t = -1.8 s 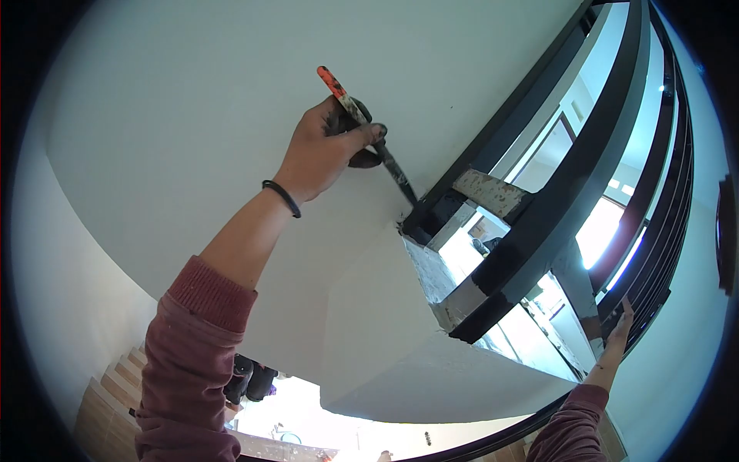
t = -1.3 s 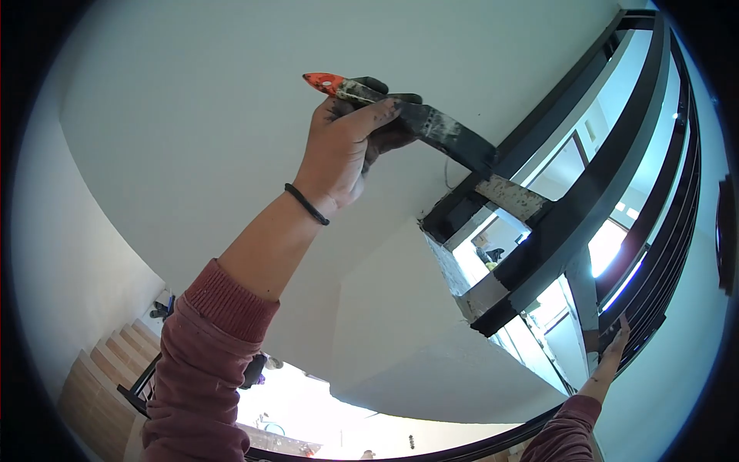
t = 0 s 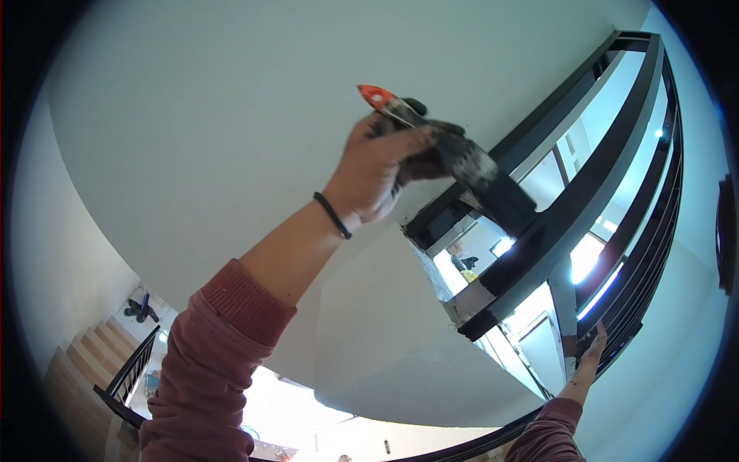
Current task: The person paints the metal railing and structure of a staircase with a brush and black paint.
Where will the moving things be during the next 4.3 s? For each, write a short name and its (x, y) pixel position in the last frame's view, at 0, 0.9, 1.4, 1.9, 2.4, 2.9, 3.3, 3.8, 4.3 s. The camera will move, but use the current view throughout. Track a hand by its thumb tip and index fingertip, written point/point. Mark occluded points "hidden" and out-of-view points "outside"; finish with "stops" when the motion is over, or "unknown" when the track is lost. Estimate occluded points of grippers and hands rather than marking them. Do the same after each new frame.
paintbrush with orange-tipped handle: (445, 144) (443, 131) (439, 113) (453, 134) (418, 127) (433, 113) (404, 156) (402, 159) (391, 166)
left hand: (425, 130)/(425, 117) (447, 143)/(439, 114) (450, 132)/(439, 106) (456, 146)/(455, 118) (426, 128)/(418, 114) (445, 130)/(436, 105) (414, 165)/(408, 140) (413, 168)/(398, 142) (405, 172)/(387, 147)

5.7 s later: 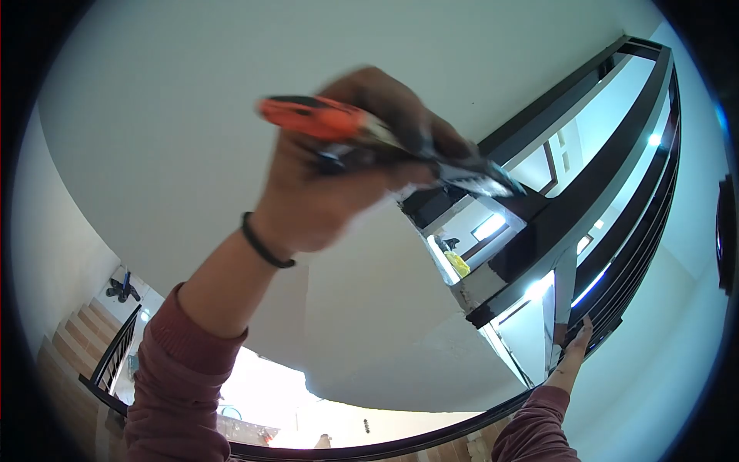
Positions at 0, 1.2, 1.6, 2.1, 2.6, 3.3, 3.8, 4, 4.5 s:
paintbrush with orange-tipped handle: (398, 152) (481, 109) (521, 113) (444, 104) (425, 70) (530, 80) (628, 145) (624, 113) (79, 397)
left hand: (433, 183)/(430, 149) (484, 124)/(486, 97) (519, 136)/(521, 102) (452, 85)/(444, 77) (439, 78)/(429, 63) (542, 99)/(527, 74) (630, 175)/(622, 126) (655, 97)/(629, 41) unknown

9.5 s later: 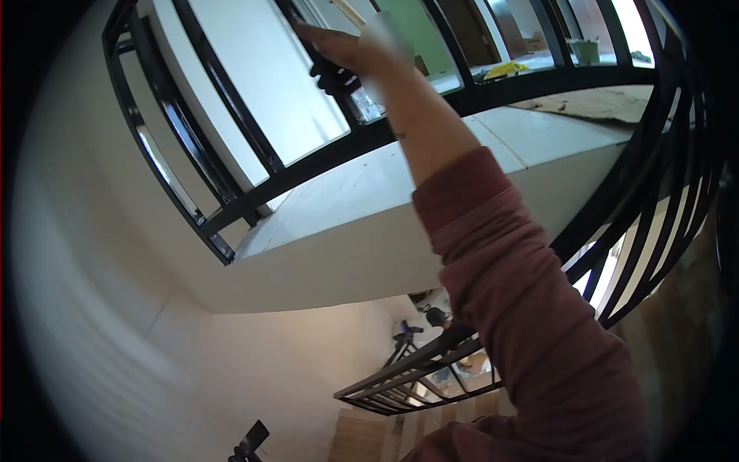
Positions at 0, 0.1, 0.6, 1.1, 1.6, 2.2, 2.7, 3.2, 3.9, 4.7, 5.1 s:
paintbrush with orange-tipped handle: (245, 447) (247, 445) (262, 444) (313, 405) (434, 400) (599, 415) (595, 414) (602, 418) (614, 425) (390, 392) (341, 397)
left hand: (231, 459)/(237, 457) (233, 455)/(238, 453) (252, 452)/(253, 447) (307, 409)/(303, 400) (433, 410)/(434, 391) (409, 424)/(415, 406) (419, 422)/(423, 403) (422, 426)/(428, 407) (416, 427)/(422, 410) (377, 389)/(391, 385) (329, 396)/(337, 387)
right hand: (294, 23)/(303, 54) (303, 24)/(308, 71) (297, 58)/(291, 39) (380, 351)/(381, 332) (447, 407)/(449, 400) (597, 416)/(601, 416) (592, 414)/(597, 414) (600, 417)/(604, 422) (622, 426)/(620, 425) (384, 380)/(386, 380) (335, 373)/(343, 377)

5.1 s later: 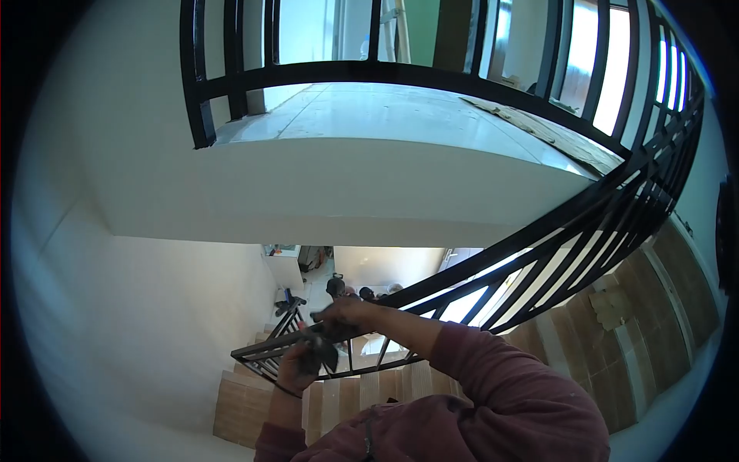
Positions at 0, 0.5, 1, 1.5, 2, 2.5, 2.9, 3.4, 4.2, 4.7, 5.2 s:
paintbrush with orange-tipped handle: (316, 344) (212, 358) (195, 378) (190, 381) (195, 365) (181, 315) (157, 226) (154, 171) (141, 161) (156, 147) (160, 138)
left hand: (302, 343)/(310, 332) (206, 370)/(210, 356) (191, 391)/(192, 376) (190, 390)/(189, 378) (194, 373)/(193, 364) (178, 328)/(174, 319) (156, 238)/(154, 229) (154, 174)/(153, 166) (141, 158)/(144, 154) (148, 145)/(153, 140) (151, 134)/(158, 130)
right hand: (318, 311)/(324, 318) (468, 154)/(480, 141) (467, 155)/(476, 142) (484, 92)/(489, 75) (478, 67)/(482, 63) (507, 69)/(511, 68) (509, 64)/(518, 65) (520, 66)/(528, 65) (501, 62)/(515, 62) (498, 62)/(509, 63) (495, 62)/(508, 65)

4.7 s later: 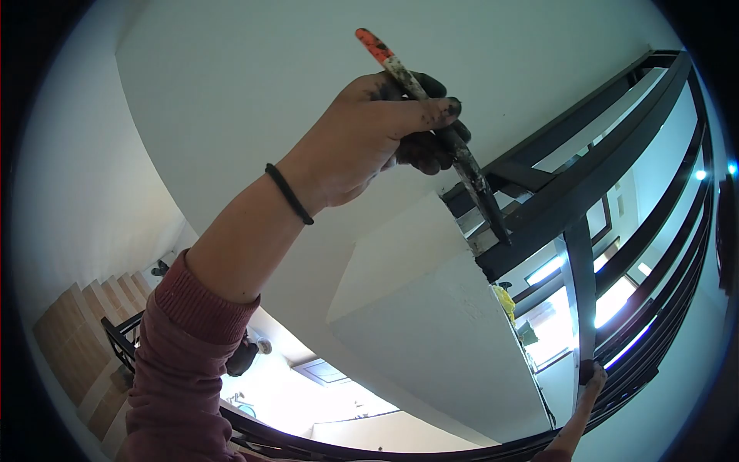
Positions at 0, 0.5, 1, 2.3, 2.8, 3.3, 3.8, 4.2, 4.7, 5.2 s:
paintbrush with orange-tipped handle: (441, 125) (461, 127) (478, 125) (489, 131) (491, 112) (491, 129) (502, 86) (536, 105) (477, 111) (566, 98)
left hand: (446, 98)/(450, 105) (477, 100)/(473, 109) (488, 110)/(478, 109) (505, 120)/(497, 108) (507, 96)/(495, 99) (504, 104)/(498, 105) (513, 75)/(505, 72) (553, 89)/(540, 85) (477, 90)/(480, 81) (576, 87)/(567, 80)

